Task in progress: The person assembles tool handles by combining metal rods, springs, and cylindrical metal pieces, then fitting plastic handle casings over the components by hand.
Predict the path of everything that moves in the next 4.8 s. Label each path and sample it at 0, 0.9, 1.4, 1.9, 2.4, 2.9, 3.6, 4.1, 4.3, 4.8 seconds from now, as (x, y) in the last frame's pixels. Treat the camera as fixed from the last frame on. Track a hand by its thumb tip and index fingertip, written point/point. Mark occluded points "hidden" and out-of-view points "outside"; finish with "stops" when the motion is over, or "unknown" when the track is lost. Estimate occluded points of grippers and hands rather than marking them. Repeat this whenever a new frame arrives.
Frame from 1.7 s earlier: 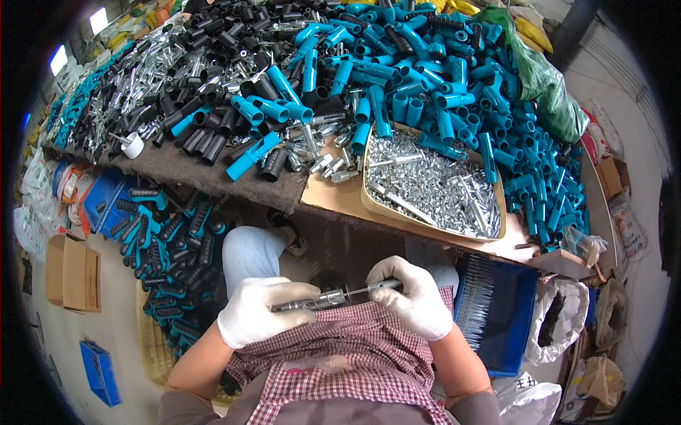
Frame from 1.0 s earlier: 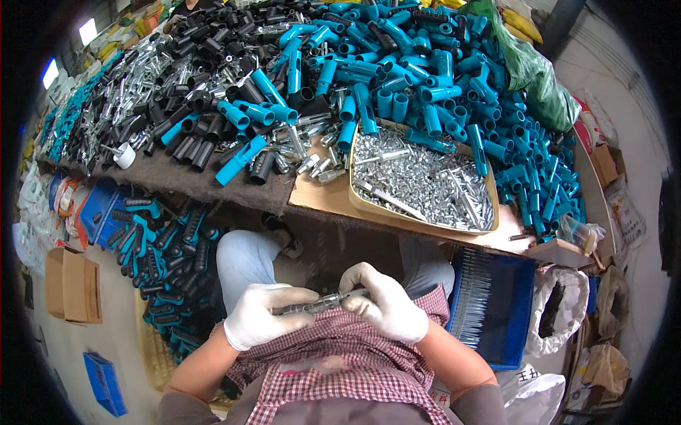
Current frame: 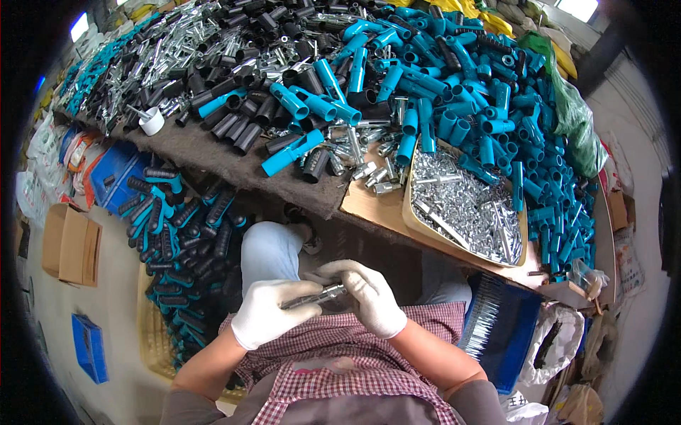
slotted steel cylinder body: (316, 296) (391, 292) (381, 312) (380, 303) (390, 308) (385, 310) (381, 302) (342, 262) (327, 260) (334, 287)
steel rod with thin tip: hidden hidden hidden hidden hidden hidden hidden (380, 295) (371, 296) (401, 296)
left hand: (313, 312)/(315, 290) (388, 306)/(389, 284) (376, 324)/(378, 307) (375, 315)/(380, 294) (386, 323)/(387, 303) (377, 323)/(379, 306) (383, 316)/(383, 293) (346, 291)/(337, 254) (332, 291)/(318, 250) (331, 314)/(326, 281)
right hand: (350, 271)/(324, 271) (452, 267)/(422, 267) (504, 223)/(503, 214) (480, 282)/(481, 276) (468, 320)/(473, 307) (474, 319)/(474, 316) (479, 303)/(481, 298) (381, 305)/(371, 284) (377, 305)/(365, 285) (404, 305)/(402, 291)

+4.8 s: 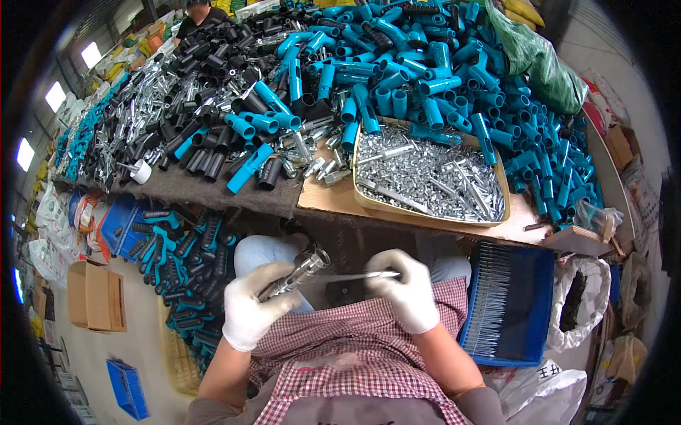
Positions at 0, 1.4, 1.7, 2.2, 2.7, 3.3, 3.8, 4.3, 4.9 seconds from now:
slotted steel cylinder body: (295, 275) (334, 301) (300, 282) (277, 271) (319, 285) (339, 320) (359, 313) (378, 305) hidden
teal plastic handle casing: (250, 168) (250, 168) (250, 168) (245, 172) (390, 278) (370, 311) (350, 326) (374, 308) (351, 301)
left hand: (296, 300)/(288, 270) (336, 315)/(335, 292) (299, 299)/(292, 275) (280, 291)/(271, 269) (315, 301)/(312, 274) (352, 334)/(356, 304) (355, 343)/(363, 321) (363, 331)/(368, 302) (354, 318)/(353, 288)
right hand: (370, 284)/(369, 271) (368, 282)/(344, 273) (328, 180)/(319, 173) (254, 162)/(255, 157) (397, 292)/(393, 263) (381, 320)/(372, 299) (362, 324)/(353, 301) (461, 192)/(464, 189) (377, 294)/(378, 282)

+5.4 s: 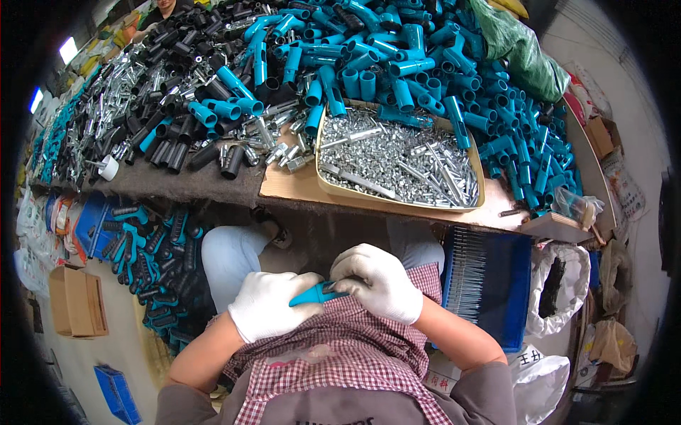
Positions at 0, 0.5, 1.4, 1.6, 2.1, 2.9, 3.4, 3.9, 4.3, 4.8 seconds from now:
slotted steel cylinder body: hidden (335, 309) hidden hidden (331, 276) (322, 273) (322, 274) (323, 275) (324, 275) (293, 244)
teal plastic handle casing: (317, 294) (324, 311) (318, 303) (315, 307) (328, 276) (318, 273) (303, 274) (302, 279) (315, 275) (292, 242)
left hand: (316, 311)/(311, 286) (318, 329)/(317, 301) (322, 318)/(322, 292) (320, 321)/(321, 295) (309, 301)/(315, 268) (308, 296)/(306, 262) (304, 290)/(309, 237) (310, 295)/(304, 260) (304, 297)/(305, 271) (288, 274)/(289, 249)
right hand: (340, 289)/(342, 275) (335, 273)/(329, 274) (342, 311)/(344, 301) (337, 310)/(343, 297) (358, 221)/(360, 204) (383, 165)/(383, 157) (319, 278)/(319, 261) (330, 264)/(323, 249) (360, 163)/(366, 157) (329, 237)/(333, 233)

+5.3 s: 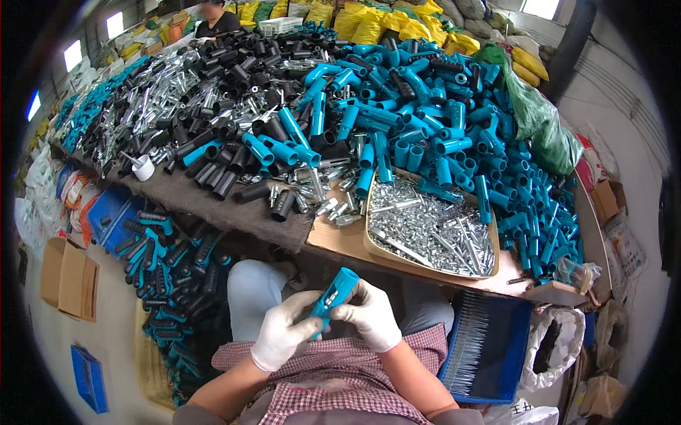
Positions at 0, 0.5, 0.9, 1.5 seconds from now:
slotted steel cylinder body: (330, 300) (258, 327) (257, 326) (320, 354)
teal plastic handle casing: (333, 296) (258, 277) (254, 274) (339, 332)
black plastic sleeve: (283, 205) (283, 205) (285, 199) (372, 305)
left hand: (318, 323)/(320, 297) (248, 287)/(262, 276) (243, 282)/(254, 270) (338, 315)/(346, 316)
right hand: (329, 308)/(337, 297) (287, 226)/(294, 206) (289, 217)/(295, 198) (365, 320)/(369, 277)

